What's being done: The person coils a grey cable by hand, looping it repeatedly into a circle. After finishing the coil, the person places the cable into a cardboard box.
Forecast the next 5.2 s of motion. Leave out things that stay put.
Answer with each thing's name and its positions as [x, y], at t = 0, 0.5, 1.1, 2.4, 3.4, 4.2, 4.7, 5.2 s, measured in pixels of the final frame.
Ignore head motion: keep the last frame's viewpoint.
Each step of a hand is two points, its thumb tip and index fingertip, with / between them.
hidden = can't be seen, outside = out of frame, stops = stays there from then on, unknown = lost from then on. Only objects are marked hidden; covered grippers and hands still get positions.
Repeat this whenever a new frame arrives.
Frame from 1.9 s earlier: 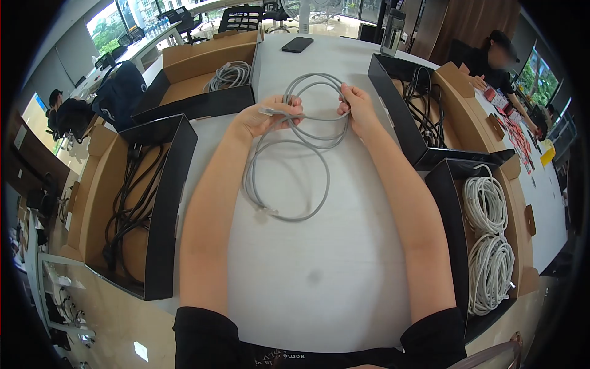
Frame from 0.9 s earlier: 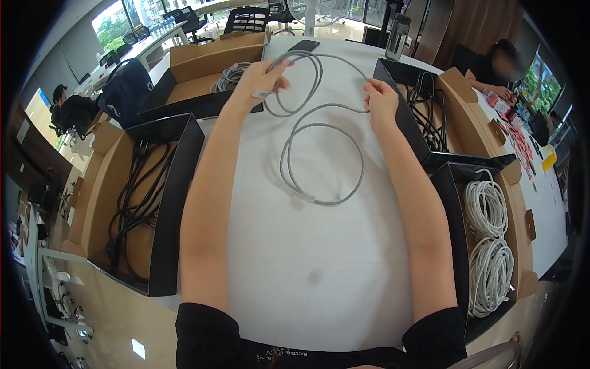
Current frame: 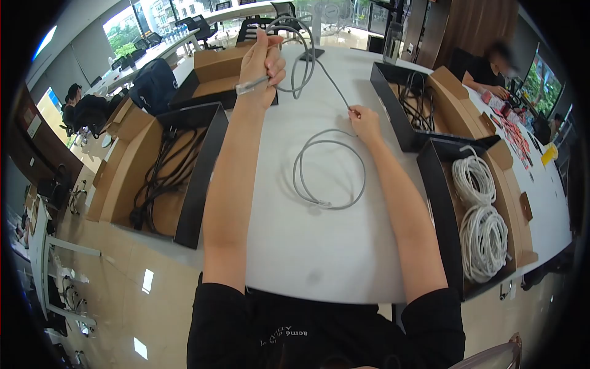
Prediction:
grey network cable: [313, 101] [307, 223] [329, 273] [341, 279] [349, 299] [302, 311] [252, 315] [335, 336]
left hand: [257, 32]/[282, 42] [270, 173]/[291, 191] [267, 249]/[271, 282] [309, 271]/[332, 276] [330, 308]/[347, 313] [223, 326]/[225, 338] [166, 324]/[191, 340] [279, 361]/[281, 362]
right hand: [350, 112]/[350, 110] [330, 191]/[331, 183] [339, 309]/[329, 308] [405, 269]/[394, 250] [382, 288]/[377, 290] [376, 276]/[387, 275] [377, 290]/[384, 264] [359, 321]/[358, 282]

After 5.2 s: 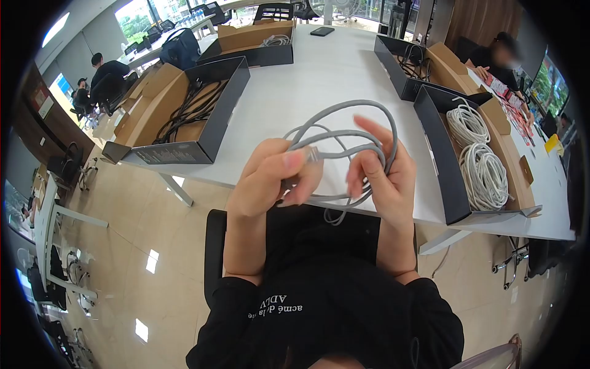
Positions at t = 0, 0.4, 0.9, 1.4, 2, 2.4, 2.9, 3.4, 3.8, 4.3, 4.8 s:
grey network cable: [343, 152] [339, 148] [368, 145] [326, 175] [349, 190] [358, 178] [373, 181] [330, 211] [358, 207] [347, 196] [324, 197]
left hand: [290, 148]/[289, 193] [291, 118]/[315, 141] [302, 168]/[303, 155] [247, 165]/[322, 154] [327, 201]/[334, 186] [328, 185]/[329, 169] [314, 200]/[337, 180] [300, 222]/[305, 164] [323, 232]/[339, 180] [321, 203]/[327, 177] [286, 186]/[286, 174]
right hand: [364, 150]/[358, 119] [397, 135]/[364, 153] [416, 147]/[403, 168] [364, 169]/[357, 188] [351, 177]/[373, 157] [381, 167]/[383, 195] [411, 161]/[401, 199] [352, 197]/[352, 205] [360, 184]/[373, 179] [360, 207]/[389, 179] [382, 203]/[353, 190]

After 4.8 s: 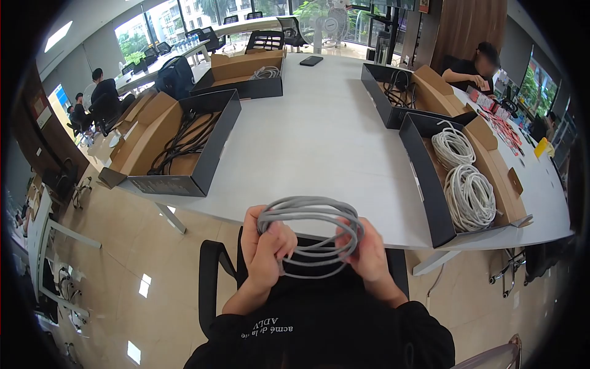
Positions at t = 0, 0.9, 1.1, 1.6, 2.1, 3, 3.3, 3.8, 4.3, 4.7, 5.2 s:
grey network cable: [309, 232] [373, 201] [349, 211] [315, 221] [312, 226] [310, 227] [313, 231] [311, 237] [321, 246] [312, 257] [317, 260]
left hand: [273, 224]/[273, 212] [314, 266]/[319, 225] [313, 251]/[329, 223] [263, 219]/[274, 200] [292, 223]/[303, 210] [271, 213]/[286, 209] [267, 220]/[287, 229] [299, 242]/[307, 219] [309, 245]/[322, 223] [301, 268]/[302, 268] [298, 269]/[310, 250]
right hand: [363, 236]/[336, 224] [421, 198]/[408, 199] [398, 205]/[384, 204] [362, 207]/[344, 213] [350, 208]/[334, 216] [343, 206]/[324, 196] [343, 203]/[323, 198] [335, 220]/[320, 210] [341, 239]/[325, 222] [336, 239]/[315, 231] [340, 243]/[318, 232]

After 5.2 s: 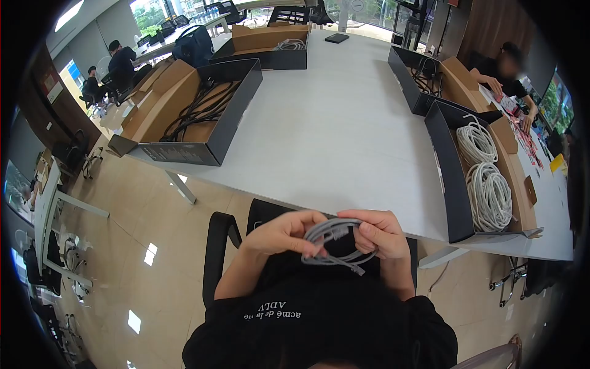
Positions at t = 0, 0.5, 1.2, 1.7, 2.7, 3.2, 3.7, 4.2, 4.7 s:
grey network cable: [336, 242] [322, 203] [343, 192] [327, 193] [273, 146] [273, 155] [281, 153] [268, 128] [318, 100]
black cardboard box with grey cables: [265, 48] [265, 48] [265, 48] [265, 48] [261, 49] [268, 47] [298, 53] [334, 63] [334, 98]
left hand: [315, 250]/[329, 231] [300, 177]/[302, 166] [298, 177]/[307, 160] [294, 193]/[298, 174] [241, 158]/[249, 150] [234, 161]/[247, 151] [242, 164]/[251, 153] [233, 140]/[247, 132] [310, 87]/[300, 97]
right hand: [362, 226]/[340, 212] [340, 230]/[332, 187] [385, 184]/[377, 165] [367, 194]/[359, 172] [292, 59]/[293, 46] [300, 65]/[300, 45] [327, 63]/[341, 62] [382, 78]/[387, 67] [407, 95]/[408, 93]

